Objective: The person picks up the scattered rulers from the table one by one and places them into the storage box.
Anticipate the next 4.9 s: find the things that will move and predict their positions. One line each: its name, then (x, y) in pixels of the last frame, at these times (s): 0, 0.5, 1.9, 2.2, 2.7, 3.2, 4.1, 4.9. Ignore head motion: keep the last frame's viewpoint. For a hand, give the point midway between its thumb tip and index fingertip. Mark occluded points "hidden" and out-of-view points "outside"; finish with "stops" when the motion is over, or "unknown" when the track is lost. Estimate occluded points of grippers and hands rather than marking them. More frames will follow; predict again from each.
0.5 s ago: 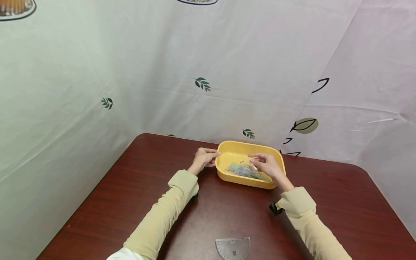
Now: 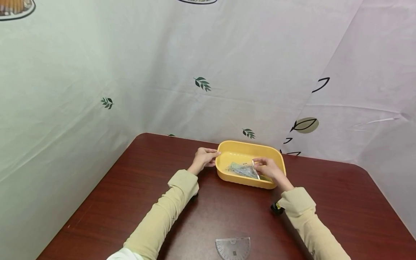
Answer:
right hand: (252, 166) (252, 168) (240, 179) (235, 195) (233, 228) (229, 254) (237, 259) (243, 243)

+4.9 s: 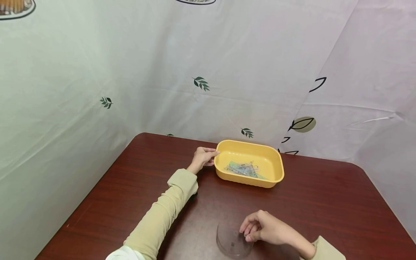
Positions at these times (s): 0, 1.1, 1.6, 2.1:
clear semicircular protractor: (233, 242) (242, 178) (245, 162) hidden
right hand: (242, 241) (247, 176) (250, 165) unknown

